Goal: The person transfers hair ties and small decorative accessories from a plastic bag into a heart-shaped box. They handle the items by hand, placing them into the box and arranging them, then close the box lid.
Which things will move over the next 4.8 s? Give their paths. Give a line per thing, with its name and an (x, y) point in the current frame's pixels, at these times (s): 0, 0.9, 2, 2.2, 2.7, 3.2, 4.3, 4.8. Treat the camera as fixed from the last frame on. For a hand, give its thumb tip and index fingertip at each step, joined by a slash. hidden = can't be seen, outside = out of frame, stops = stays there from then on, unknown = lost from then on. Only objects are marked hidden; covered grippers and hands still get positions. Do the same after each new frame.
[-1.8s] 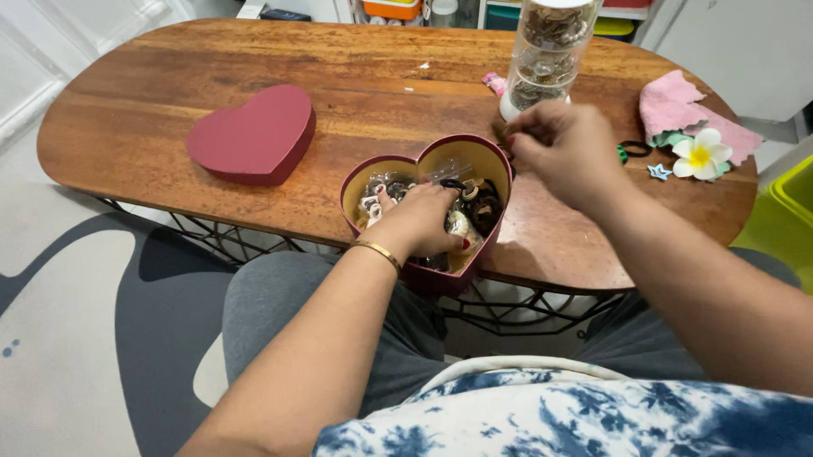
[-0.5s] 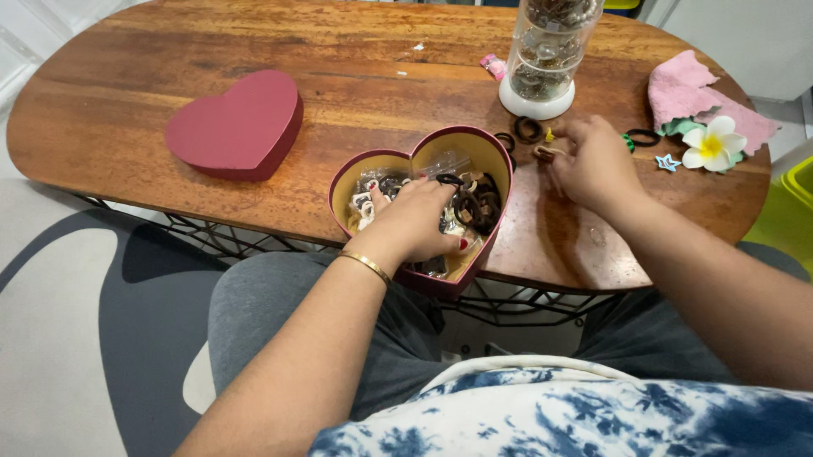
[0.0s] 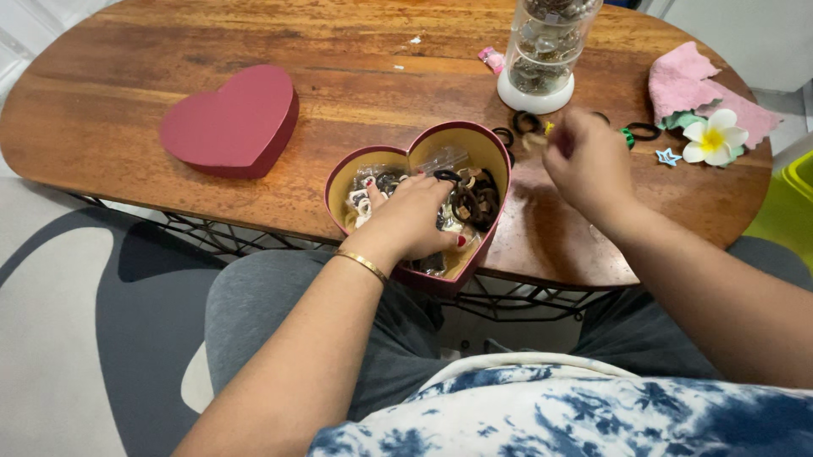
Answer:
beige hair tie: (533, 142) (472, 187) (472, 187) (472, 187) (472, 187) (472, 187) hidden hidden
black hair tie: (526, 122) (526, 122) (526, 122) (526, 122) (526, 122) (543, 190) hidden hidden
thin black hair tie: (502, 136) (502, 136) (514, 143) (516, 145) (481, 155) (476, 162) (476, 162) hidden
left hand: (459, 246)/(449, 185) (453, 246)/(446, 186) (455, 247)/(448, 185) (455, 248)/(447, 186) (454, 247)/(447, 186) (455, 246)/(447, 184) (459, 246)/(458, 185) (464, 246)/(466, 186)
right hand: (551, 141)/(559, 138) (535, 158)/(525, 155) (516, 173)/(510, 163) (526, 141)/(524, 131) (490, 143)/(495, 131) (546, 190)/(550, 173) (600, 205)/(601, 189) (583, 179)/(593, 153)

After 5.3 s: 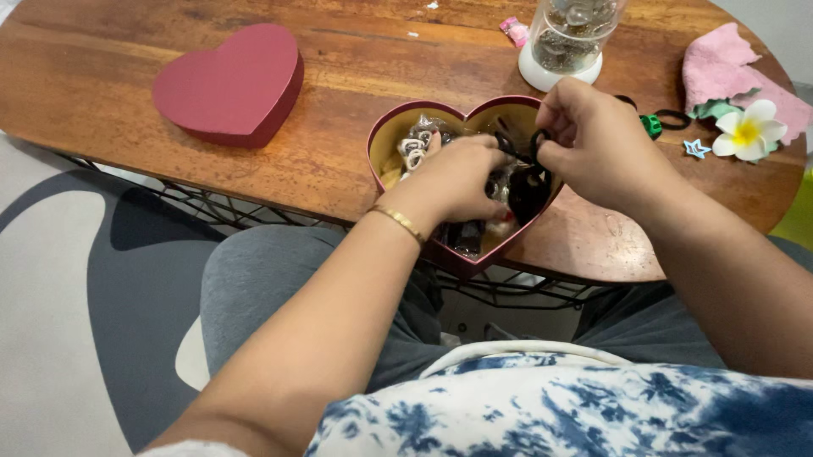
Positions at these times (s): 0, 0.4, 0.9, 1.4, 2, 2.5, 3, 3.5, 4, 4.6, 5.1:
thick black hair ties: (541, 146) (544, 147) (527, 180) (527, 180) hidden hidden hidden hidden hidden hidden hidden
tan hair tie: hidden hidden (630, 147) (640, 94) (474, 197) stops
pair of black hair ties: (611, 112) (611, 112) (611, 112) (611, 112) (604, 112) (583, 86) (504, 158) (496, 166) stops
black hair tie: (637, 132) (637, 132) (637, 132) (637, 132) (637, 132) (637, 132) (637, 132) (637, 132) (614, 143) (614, 143) (655, 120)
green claw clip: (650, 124) (650, 124) (650, 124) (650, 124) (650, 124) (650, 124) (650, 124) (650, 124) (626, 135) (568, 158) (568, 158)
left hand: (497, 222)/(507, 168) (482, 234)/(484, 138) (471, 234)/(477, 150) (474, 230)/(475, 153) stops
right hand: (546, 147)/(549, 127) (554, 141)/(551, 119) (633, 169)/(645, 160) (621, 106)/(639, 111) (614, 115)/(628, 108) (589, 95)/(597, 90) (528, 142)/(536, 128) (697, 127)/(691, 116) (620, 143)/(638, 129) (623, 136)/(647, 131) (686, 115)/(682, 114)

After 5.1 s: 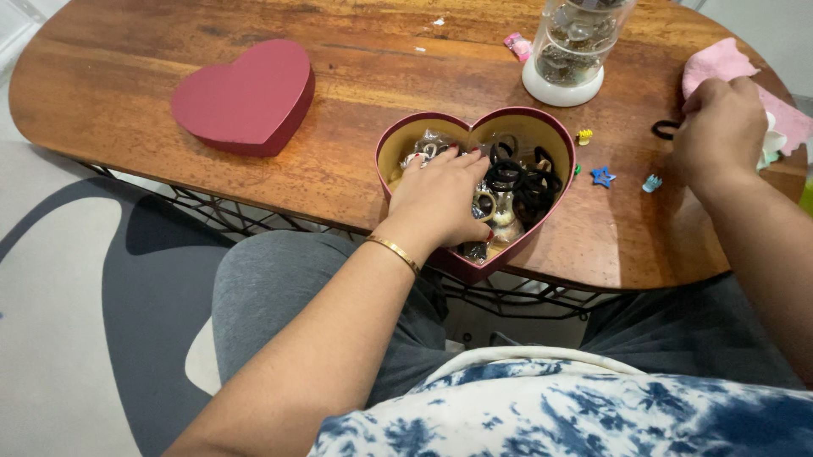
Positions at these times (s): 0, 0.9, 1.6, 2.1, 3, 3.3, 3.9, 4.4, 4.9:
red heart-shaped lid: (243, 96) (243, 96) (243, 96) (243, 96) (243, 96) (231, 113) (321, 166) (306, 151) (326, 84)
red heart-shaped box: (475, 189) (475, 189) (475, 189) (475, 189) (475, 189) (446, 150) (497, 156) stops
black hair tie: (666, 129) (557, 135) hidden hidden hidden hidden hidden hidden hidden
right hand: (697, 124)/(693, 122) (568, 147)/(564, 144) (670, 143)/(701, 133) (572, 163)/(587, 134) (379, 223)/(367, 187) (395, 203)/(368, 188) (358, 204)/(370, 144) (348, 215)/(363, 147) (530, 90)/(547, 50)

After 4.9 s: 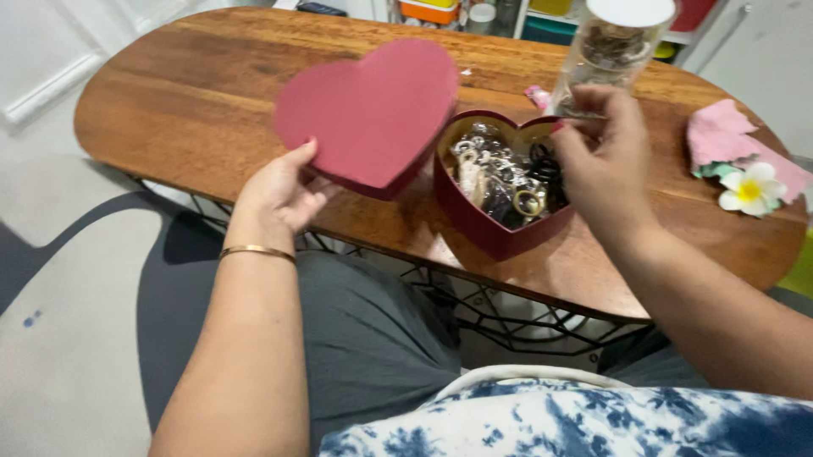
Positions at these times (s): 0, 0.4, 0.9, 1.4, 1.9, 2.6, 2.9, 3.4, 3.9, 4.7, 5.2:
red heart-shaped lid: (371, 117) (516, 149) (475, 106) (474, 103) (470, 108) (522, 152) (526, 157) (522, 152) (435, 90) (510, 136) (532, 158)
white and yellow flower clip: (751, 189) (751, 189) (751, 189) (751, 189) (751, 189) (751, 189) (751, 189) (751, 189) (773, 165) hidden hidden
green claw clip: (601, 203) (601, 203) (610, 218) (630, 210) (640, 188) (646, 190) (648, 192) (653, 194) (653, 194) hidden hidden
light blue star clip: (613, 180) (613, 180) (613, 180) (622, 183) (641, 187) (678, 193) (678, 193) (678, 193) (678, 193) hidden hidden
small light blue claw clip: (620, 200) (632, 204) (645, 210) hidden hidden hidden hidden (667, 204) (667, 204) hidden hidden
left hand: (309, 140)/(323, 141) (448, 148)/(456, 149) (412, 144)/(426, 144) (409, 145)/(423, 146) (405, 147)/(420, 147) (464, 156)/(457, 169) (480, 166)/(458, 162) (451, 161)/(455, 169) (389, 160)/(401, 172) (433, 158)/(437, 168) (474, 161)/(453, 164)
right hand: (560, 131)/(576, 98) (646, 155)/(639, 158) (619, 209)/(659, 186) (609, 207)/(640, 170) (629, 181)/(637, 179) (621, 133)/(607, 147) (615, 137)/(606, 146) (670, 124)/(660, 135) (774, 175)/(775, 176) (644, 105)/(611, 121) (614, 142)/(609, 151)

